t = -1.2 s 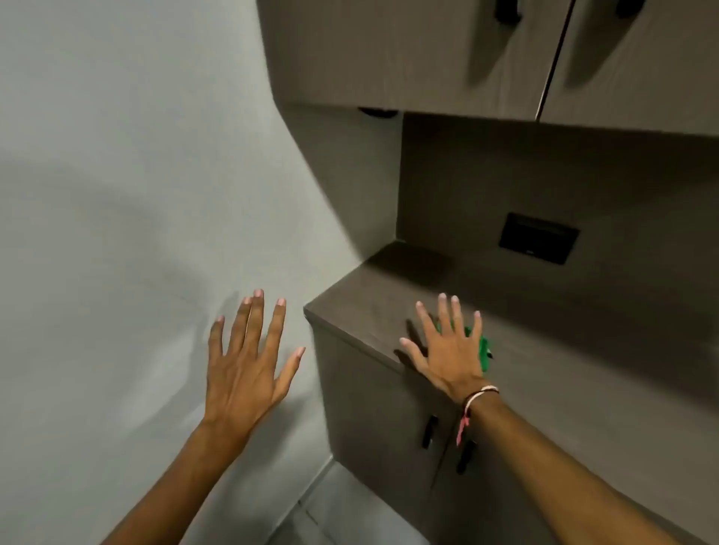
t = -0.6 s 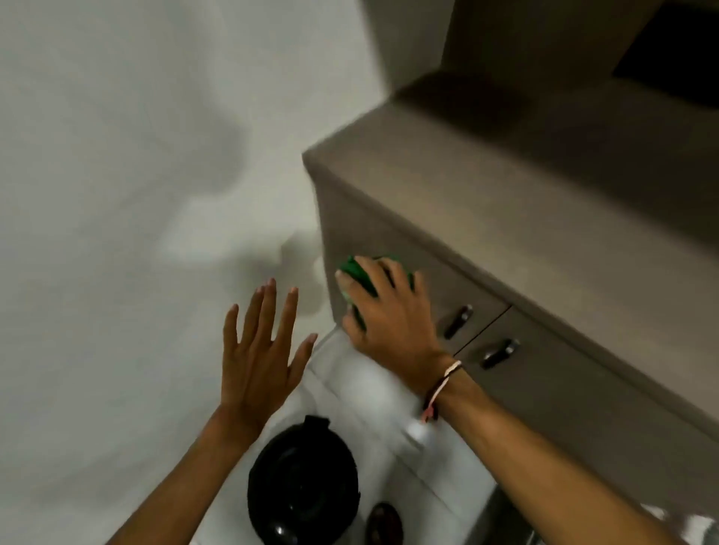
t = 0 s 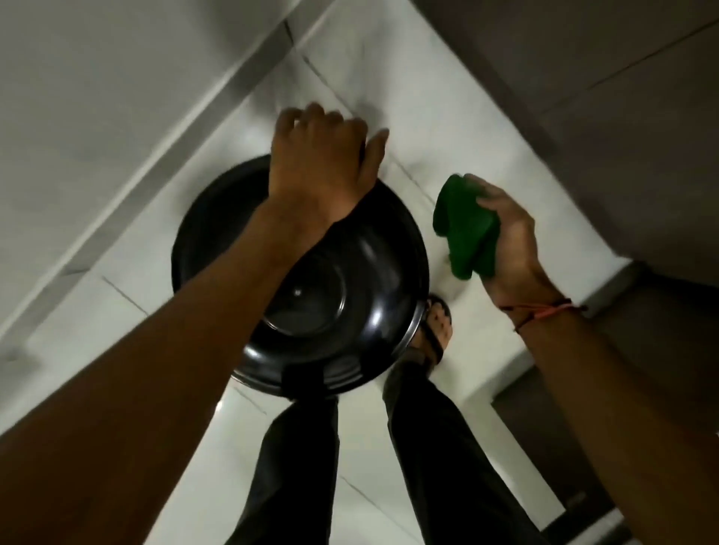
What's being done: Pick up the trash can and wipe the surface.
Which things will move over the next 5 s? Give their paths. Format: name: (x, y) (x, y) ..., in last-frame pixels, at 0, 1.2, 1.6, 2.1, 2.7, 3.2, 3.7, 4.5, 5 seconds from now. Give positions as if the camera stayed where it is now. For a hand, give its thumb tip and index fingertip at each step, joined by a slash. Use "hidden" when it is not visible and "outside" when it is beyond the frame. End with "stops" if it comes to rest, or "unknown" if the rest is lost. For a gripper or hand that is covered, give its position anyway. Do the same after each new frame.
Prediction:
green cloth: (467, 226) (239, 274) (299, 273) (227, 301) (335, 280) (326, 287) (265, 326) (342, 394) (295, 314)
black lidded trash can: (301, 281) (249, 346) (235, 345) (245, 338) (257, 331) (252, 332) (272, 378) (290, 407) (290, 412)
left hand: (374, 134)/(338, 162) (133, 382)/(95, 322) (73, 371)/(50, 316) unknown
right hand: (469, 200)/(461, 199) (227, 270)/(221, 249) (301, 275)/(299, 243) (229, 326)/(211, 281) (340, 247)/(328, 261) (311, 286)/(305, 268) (270, 339)/(252, 283) (340, 414)/(331, 366) (285, 305)/(286, 310)

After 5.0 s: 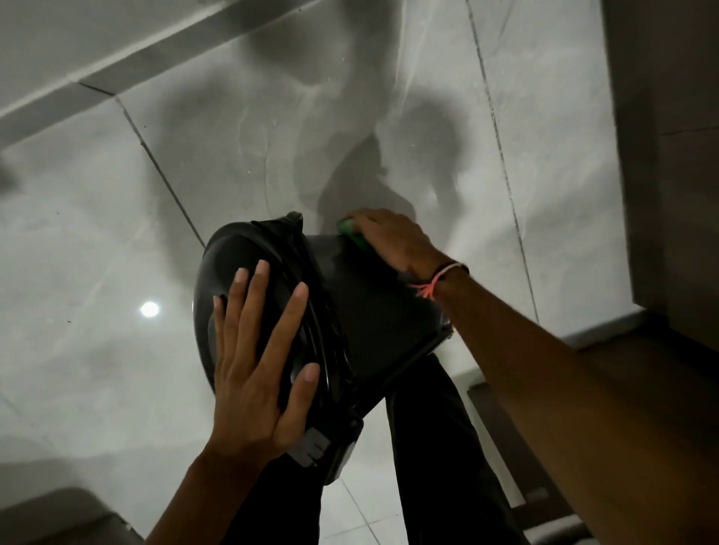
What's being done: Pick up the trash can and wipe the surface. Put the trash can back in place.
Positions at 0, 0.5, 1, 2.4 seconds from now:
green cloth: (355, 233) (411, 300) (342, 233) hidden
left hand: (310, 347)/(296, 277) (289, 360)/(272, 291) (317, 354)/(296, 282) unknown
right hand: (353, 218)/(344, 226) (397, 318)/(407, 266) (339, 222)/(335, 237) unknown

